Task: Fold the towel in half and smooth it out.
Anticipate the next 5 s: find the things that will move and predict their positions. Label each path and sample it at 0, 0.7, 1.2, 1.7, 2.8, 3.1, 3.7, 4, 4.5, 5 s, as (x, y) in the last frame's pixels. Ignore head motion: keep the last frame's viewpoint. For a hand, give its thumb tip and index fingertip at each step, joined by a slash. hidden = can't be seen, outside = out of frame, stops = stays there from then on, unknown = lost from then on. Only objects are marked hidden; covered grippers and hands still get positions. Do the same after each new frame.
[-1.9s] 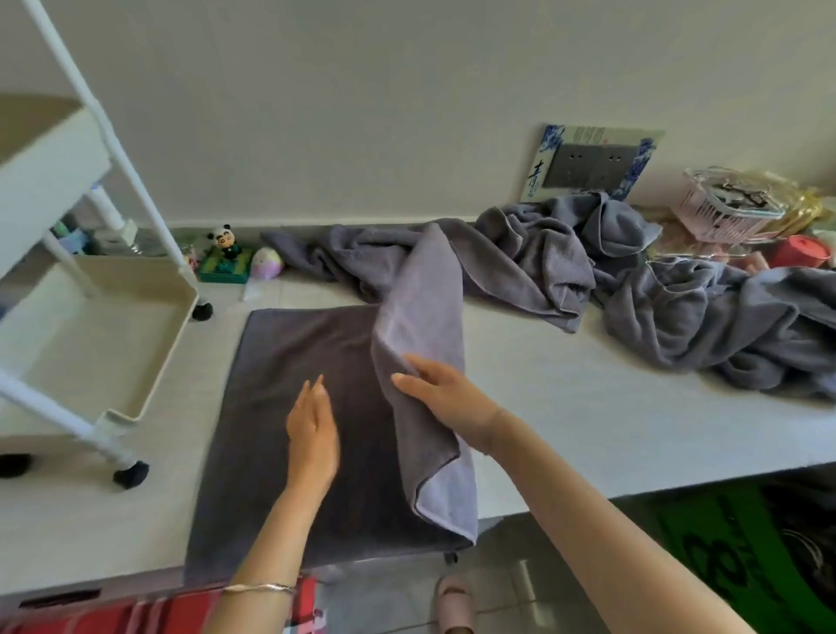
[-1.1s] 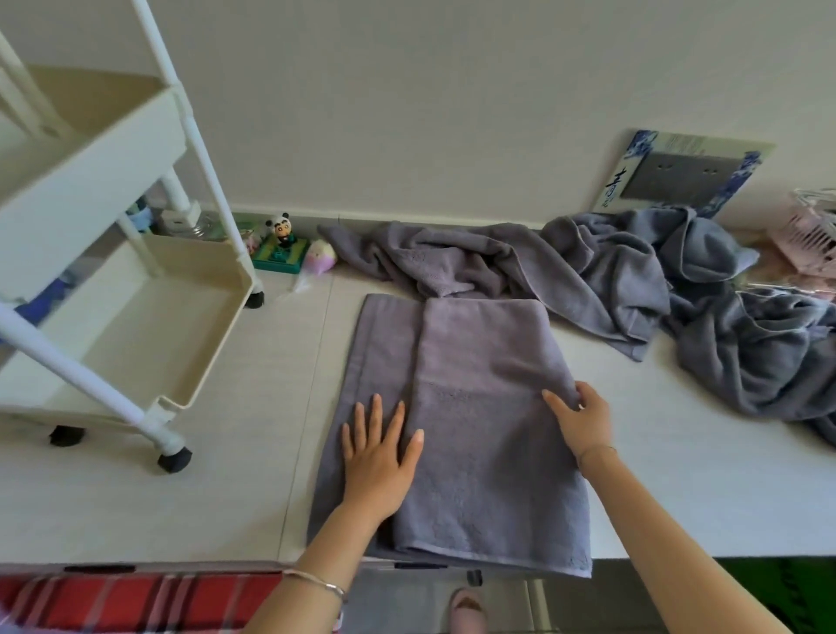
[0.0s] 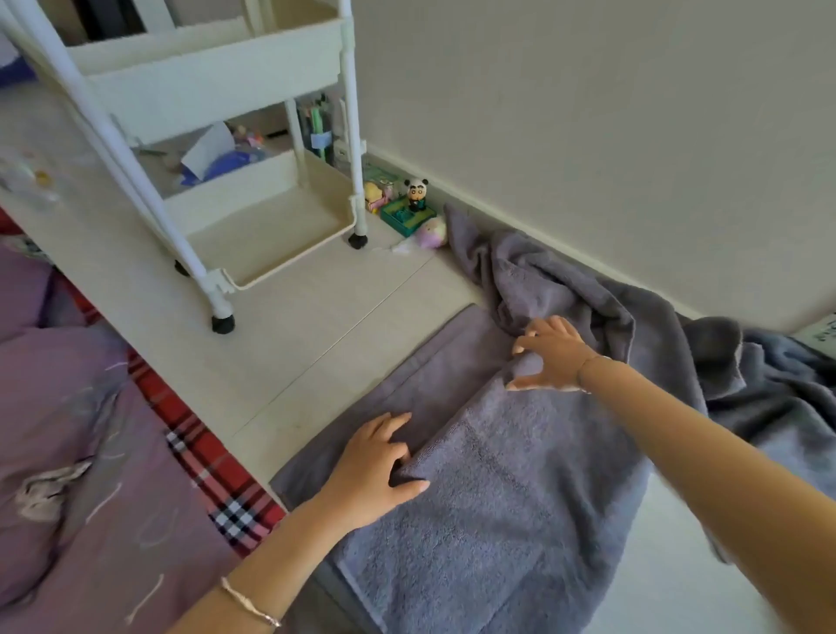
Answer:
grey-purple towel: (490, 477) (445, 449) (445, 446) (443, 449) (437, 464) (447, 465) (444, 459) (449, 438) (448, 449) (450, 459)
left hand: (434, 481)/(402, 471) (340, 419)/(327, 430) (338, 440)/(314, 445) (343, 438)/(317, 422) (465, 446)/(439, 410) (488, 382)/(493, 344) (459, 394)/(470, 358) (436, 455)/(447, 418) (402, 496)/(430, 456) (333, 586)/(401, 525)
right hand: (508, 382)/(511, 350) (467, 329)/(479, 308) (487, 342)/(512, 347) (505, 341)/(519, 348) (573, 430)/(593, 392) (512, 403)/(525, 373) (505, 451)/(531, 426) (459, 464)/(486, 437) (475, 551)/(518, 511) (383, 627)/(433, 547)

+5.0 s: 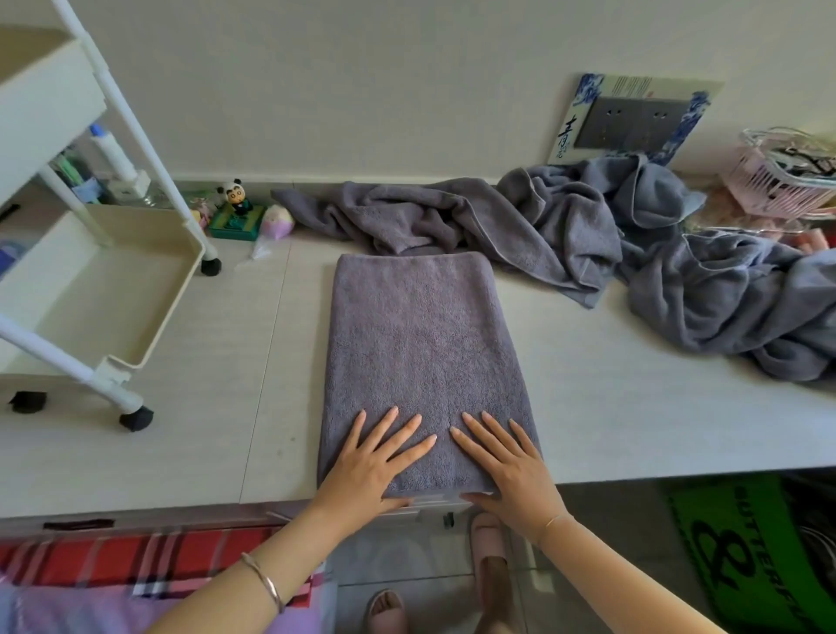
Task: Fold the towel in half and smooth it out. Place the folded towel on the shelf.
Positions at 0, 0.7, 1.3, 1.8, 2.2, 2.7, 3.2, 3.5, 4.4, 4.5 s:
grey-purple towel: (425, 369) (425, 401) (413, 379) (406, 366) (408, 361) (415, 366) (413, 377) (391, 273) hidden hidden
left hand: (408, 515)/(424, 436) (420, 391)/(374, 396) (339, 369)/(331, 378) (326, 354)/(318, 359) (408, 363)/(400, 334) (395, 367)/(326, 327) (362, 372)/(346, 377) (321, 269)/(308, 258) unknown
right hand: (460, 504)/(454, 429) (519, 407)/(507, 397) (494, 360)/(498, 372) (490, 335)/(501, 331) (417, 355)/(409, 323) (484, 340)/(511, 312) (473, 349)/(479, 356) (487, 237)/(484, 246) unknown

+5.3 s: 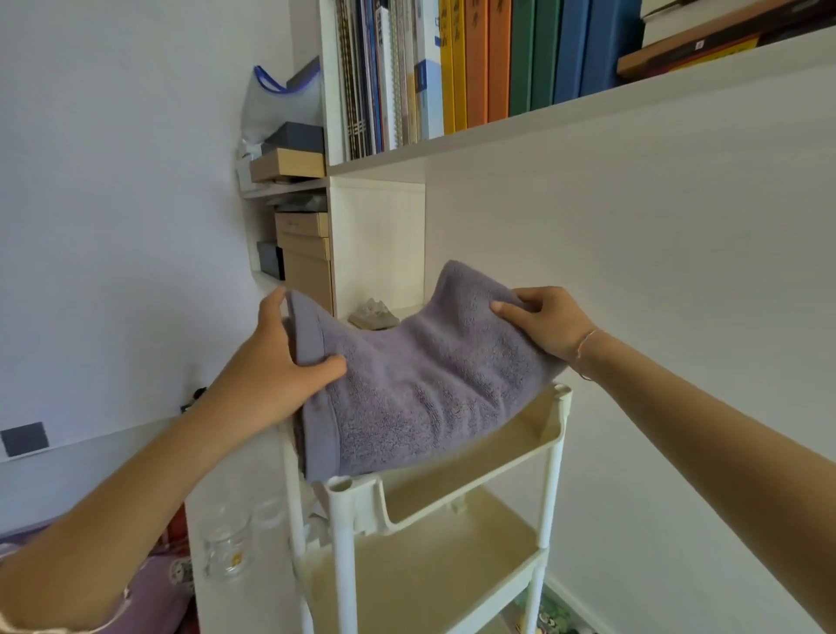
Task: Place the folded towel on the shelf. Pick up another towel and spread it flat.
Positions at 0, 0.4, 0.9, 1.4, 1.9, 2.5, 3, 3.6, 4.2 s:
grey-purple towel: (425, 386) (421, 382) (410, 391) (419, 389) (412, 387) (539, 423) stops
left hand: (344, 356)/(289, 280) (347, 360)/(271, 289) (366, 409)/(311, 312) (432, 431)/(391, 374) (463, 461)/(433, 432) (681, 626)/(664, 524) unknown
right hand: (490, 302)/(496, 316) (490, 301)/(494, 316) (483, 349)/(495, 339) (440, 389)/(435, 366) (463, 428)/(439, 412) outside/(754, 628) unknown

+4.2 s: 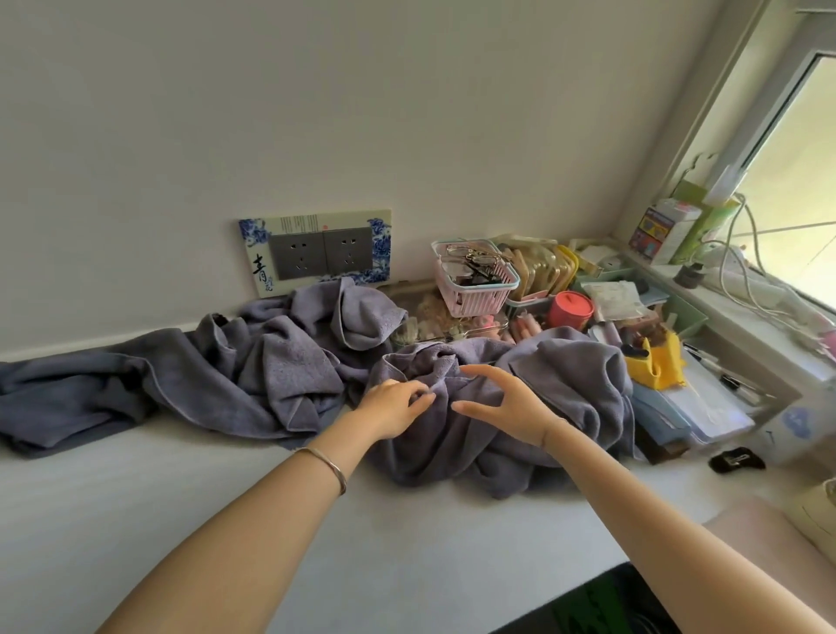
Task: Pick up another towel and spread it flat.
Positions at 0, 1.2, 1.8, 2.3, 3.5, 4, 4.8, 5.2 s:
grey-purple towel with white tag: (477, 416) (311, 266) outside outside (79, 562) (177, 478) (247, 494) (257, 490)
left hand: (433, 394)/(426, 388) outside outside outside (218, 460)/(208, 463) (291, 331)/(293, 341) (386, 476)/(384, 432) (392, 470)/(386, 434)
right hand: (453, 406)/(456, 371) outside outside/(12, 255) outside/(20, 428) (283, 457)/(285, 465) (381, 371)/(379, 387) (468, 459)/(480, 461) (501, 482)/(499, 505)

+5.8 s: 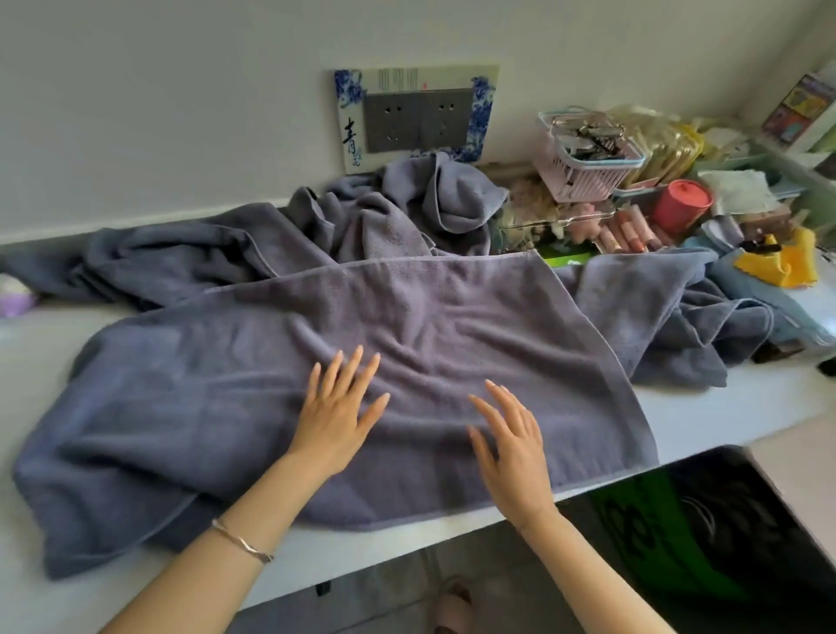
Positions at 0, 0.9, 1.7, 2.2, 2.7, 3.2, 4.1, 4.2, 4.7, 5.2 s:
grey-purple towel with white tag: (359, 392) (324, 431) (325, 416) (362, 421) (363, 428) (309, 456) (47, 510) outside (182, 434) (209, 441)
left hand: (385, 399)/(374, 352) (72, 425)/(64, 423) (108, 384)/(144, 379) (221, 396)/(238, 403) (218, 390)/(224, 404) (204, 363)/(216, 380) outside outside (12, 383)/(4, 354) (23, 446)/(58, 406)
right hand: (471, 425)/(471, 396) (128, 457)/(150, 416) (251, 350)/(234, 367) (208, 405)/(243, 419) (189, 489)/(231, 452) (164, 424)/(177, 348) (57, 285)/(142, 292) (23, 280)/(106, 299) (96, 346)/(108, 321) (118, 413)/(140, 380)

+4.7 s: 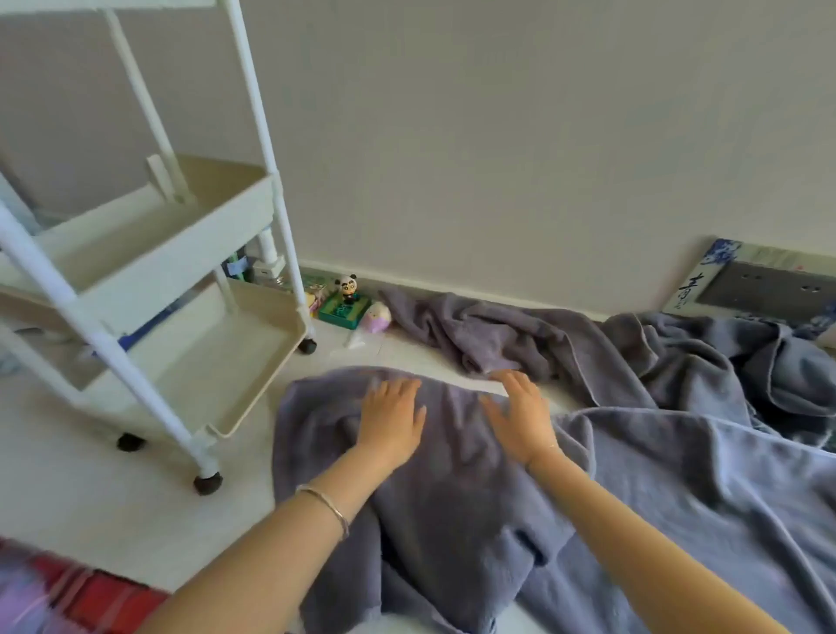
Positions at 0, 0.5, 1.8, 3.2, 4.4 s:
grey-purple towel with white tag: (568, 516) (567, 529) (746, 542) (830, 606) (657, 565)
left hand: (425, 404)/(417, 378) (421, 456)/(405, 423) outside (778, 528)/(724, 489) (554, 518)/(521, 499)
right hand: (481, 400)/(488, 382) (487, 462)/(485, 436) outside outside (663, 566)/(653, 534)

